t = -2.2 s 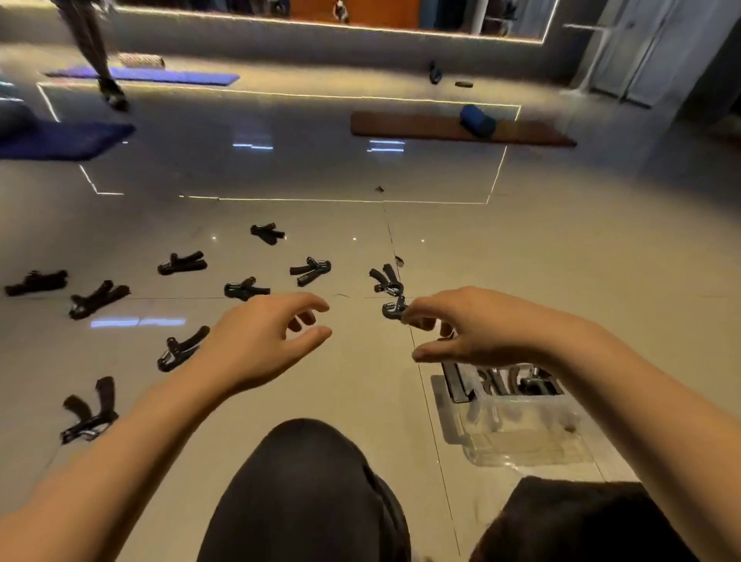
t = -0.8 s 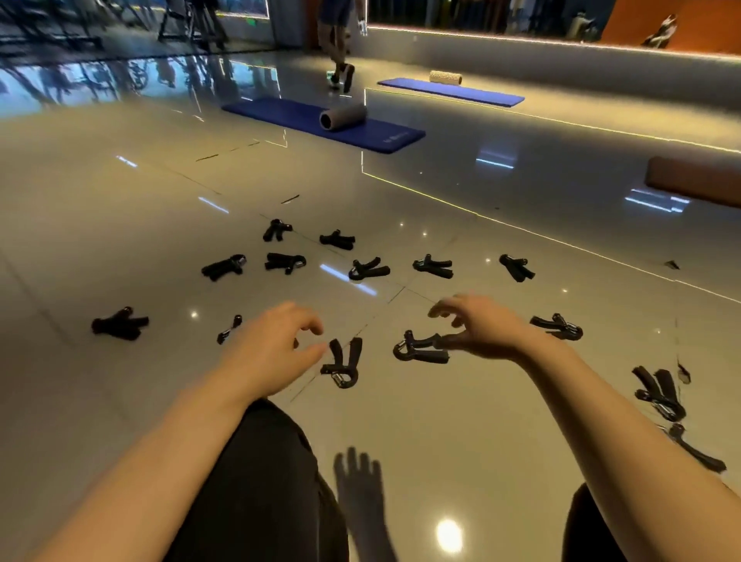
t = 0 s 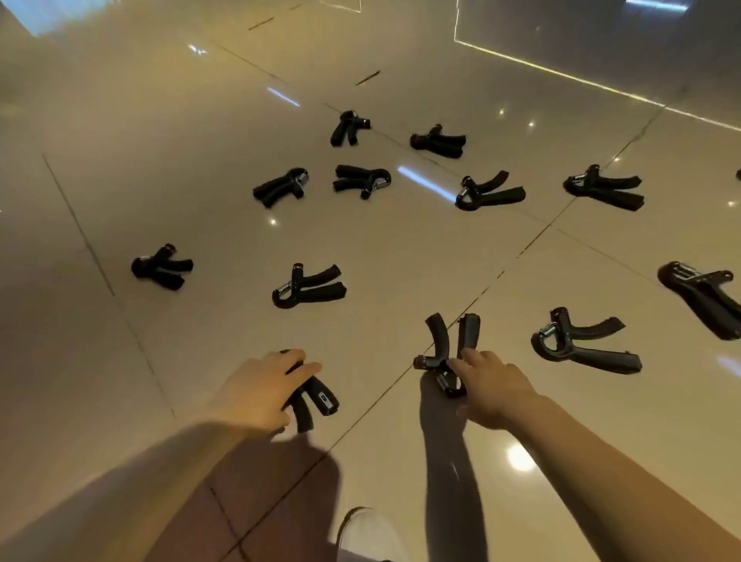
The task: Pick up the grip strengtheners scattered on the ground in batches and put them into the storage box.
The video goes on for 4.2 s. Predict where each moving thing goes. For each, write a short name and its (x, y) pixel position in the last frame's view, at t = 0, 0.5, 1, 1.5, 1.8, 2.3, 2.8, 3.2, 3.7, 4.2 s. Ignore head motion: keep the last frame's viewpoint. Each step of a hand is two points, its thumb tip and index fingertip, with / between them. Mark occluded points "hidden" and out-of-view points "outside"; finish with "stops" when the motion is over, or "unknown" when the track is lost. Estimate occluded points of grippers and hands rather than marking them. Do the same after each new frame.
black grip strengthener: (303, 392) (311, 387) (347, 392) (385, 365) (450, 305) hidden hidden hidden hidden hidden
black grip strengthener: (449, 353) (465, 371) (463, 395) (539, 386) (712, 374) outside hidden hidden hidden hidden
left hand: (294, 415)/(319, 360) (307, 420)/(335, 377) (372, 449)/(393, 385) (395, 377)/(412, 322) (469, 326)/(491, 258) unknown
right hand: (458, 401)/(446, 354) (466, 429)/(472, 378) (494, 443)/(475, 379) (544, 393)/(526, 351) (740, 419)/(682, 318) unknown

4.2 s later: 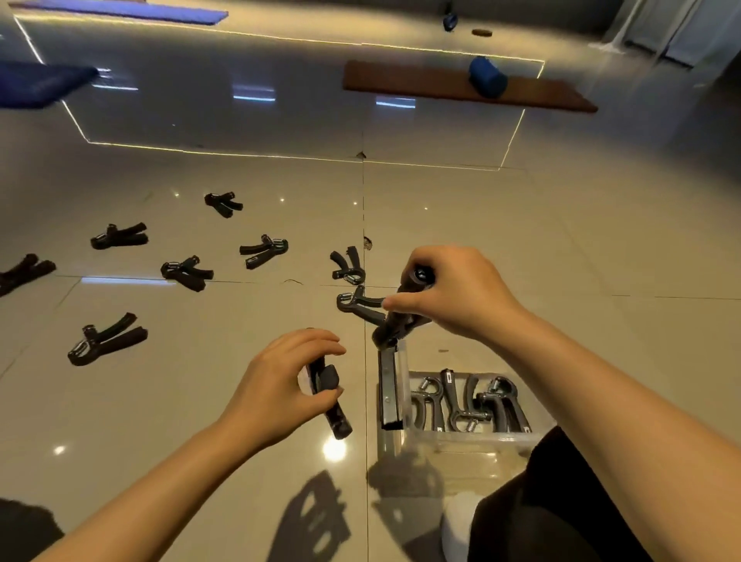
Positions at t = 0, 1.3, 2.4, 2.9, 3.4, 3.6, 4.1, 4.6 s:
black grip strengthener: (328, 394) (503, 384) (443, 390) (440, 387) (440, 388) (441, 388) (448, 382) (450, 386)
black grip strengthener: (403, 308) (543, 360) (465, 399) (464, 398) (463, 403) (462, 402) (472, 402) (472, 402)
left hand: (341, 389)/(347, 352) (505, 386)/(484, 367) (452, 395)/(442, 383) (448, 394)/(442, 384) (448, 397)/(443, 385) (449, 395)/(442, 384) (448, 380)/(438, 368) (440, 370)/(422, 355)
right hand: (375, 296)/(399, 281) (527, 332)/(529, 325) (446, 372)/(453, 363) (449, 390)/(455, 353) (462, 413)/(444, 375) (460, 412)/(445, 373) (449, 407)/(435, 377) (448, 357)/(441, 349)

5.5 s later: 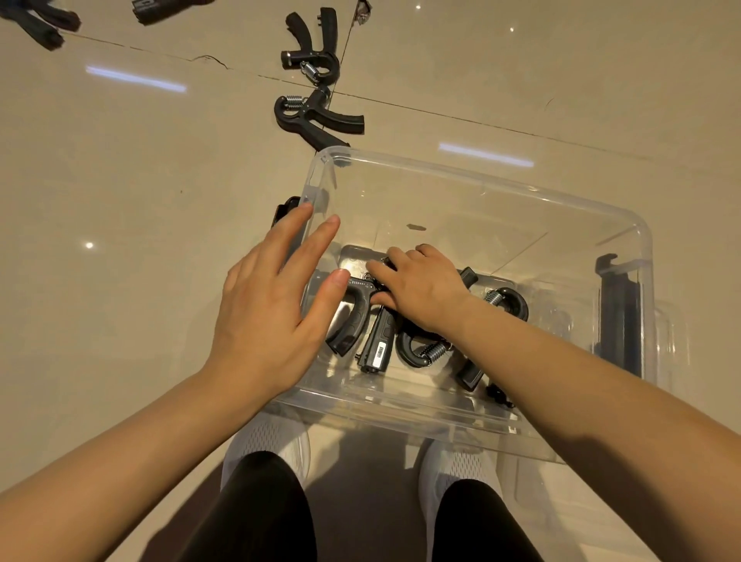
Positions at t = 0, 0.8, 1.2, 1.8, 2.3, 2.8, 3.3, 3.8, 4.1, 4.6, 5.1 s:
black grip strengthener: (368, 322) (366, 318) (371, 320) (354, 319) (354, 319) (354, 319) (354, 319) hidden hidden hidden hidden
left hand: (339, 267)/(334, 211) (343, 275)/(341, 233) (355, 284)/(352, 240) unknown
right hand: (367, 294)/(370, 258) (374, 293)/(379, 275) (394, 306)/(378, 270) unknown

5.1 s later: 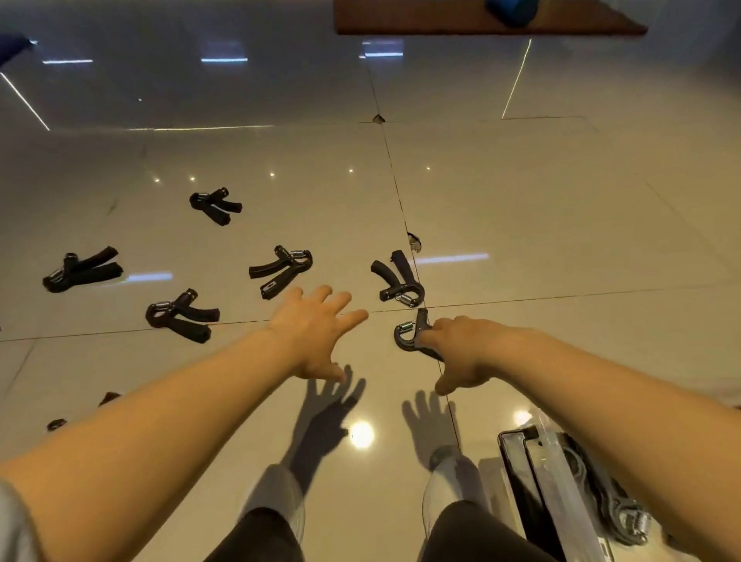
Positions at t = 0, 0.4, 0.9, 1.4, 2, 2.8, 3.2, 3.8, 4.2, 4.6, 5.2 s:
black grip strengthener: (417, 336) (422, 337) (422, 348) (420, 350) (421, 349) (423, 349) (426, 353) (409, 355) (471, 281) hidden outside
black grip strengthener: (398, 280) (398, 280) (398, 280) (397, 279) (347, 362) (334, 372) (336, 359) (320, 365) (308, 340) hidden outside
left hand: (351, 372)/(368, 302) (341, 379)/(359, 311) (346, 386)/(364, 328) (394, 307)/(402, 281) (349, 398)/(350, 370) (313, 394)/(322, 353) (317, 378)/(328, 347) (340, 361)/(344, 321) (373, 358)/(347, 274) unknown
right hand: (432, 390)/(412, 338) (431, 363)/(429, 323) (436, 353)/(433, 328) (443, 354)/(436, 331) (435, 351)/(433, 330) (428, 361)/(429, 323) (441, 374)/(431, 322) (392, 360)/(409, 332) (446, 299)/(469, 236) unknown

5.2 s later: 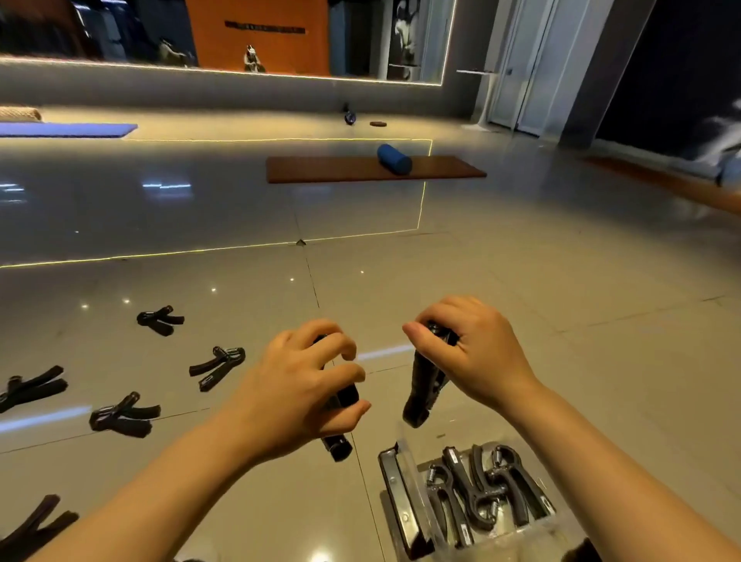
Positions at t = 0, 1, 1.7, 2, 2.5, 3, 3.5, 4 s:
black grip strengthener: (427, 377) (558, 428) (537, 449) (525, 447) (526, 483) (517, 477) (526, 481) (527, 482)
black grip strengthener: (337, 408) (546, 524) (492, 474) (470, 505) (467, 507) (467, 507) (471, 508) (486, 473)
left hand: (366, 404)/(355, 383) (548, 504)/(512, 491) (506, 487)/(493, 471) (483, 506)/(458, 490) (484, 512)/(457, 500) (483, 512)/(457, 502) (486, 508)/(458, 504) (479, 487)/(443, 470)
right hand: (410, 324)/(415, 333) (515, 417)/(500, 393) (521, 458)/(522, 439) (542, 481)/(536, 464) (532, 503)/(509, 504) (520, 483)/(500, 490) (522, 510)/(488, 497) (488, 469)/(484, 455)

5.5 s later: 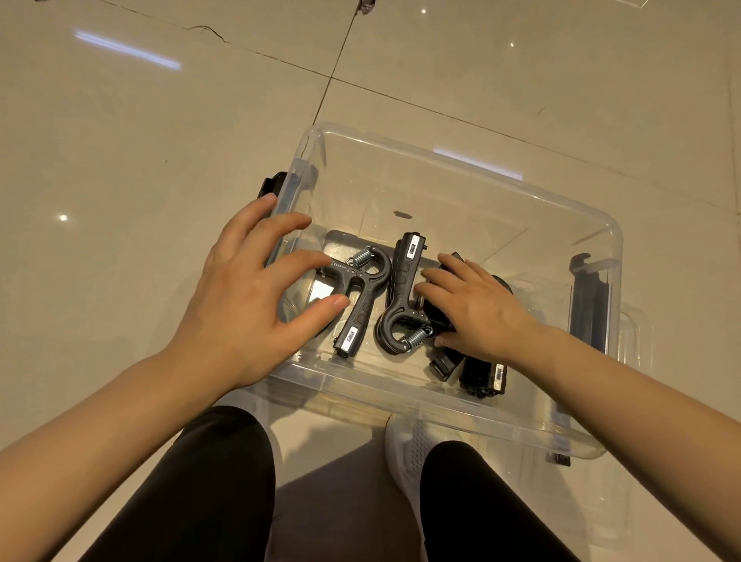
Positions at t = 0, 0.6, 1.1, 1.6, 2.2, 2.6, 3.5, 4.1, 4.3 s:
left hand: (340, 294)/(326, 263) (333, 289)/(331, 266) (304, 286)/(356, 225) unknown
right hand: (436, 339)/(416, 284) (494, 292)/(469, 279) (562, 391)/(527, 324) unknown

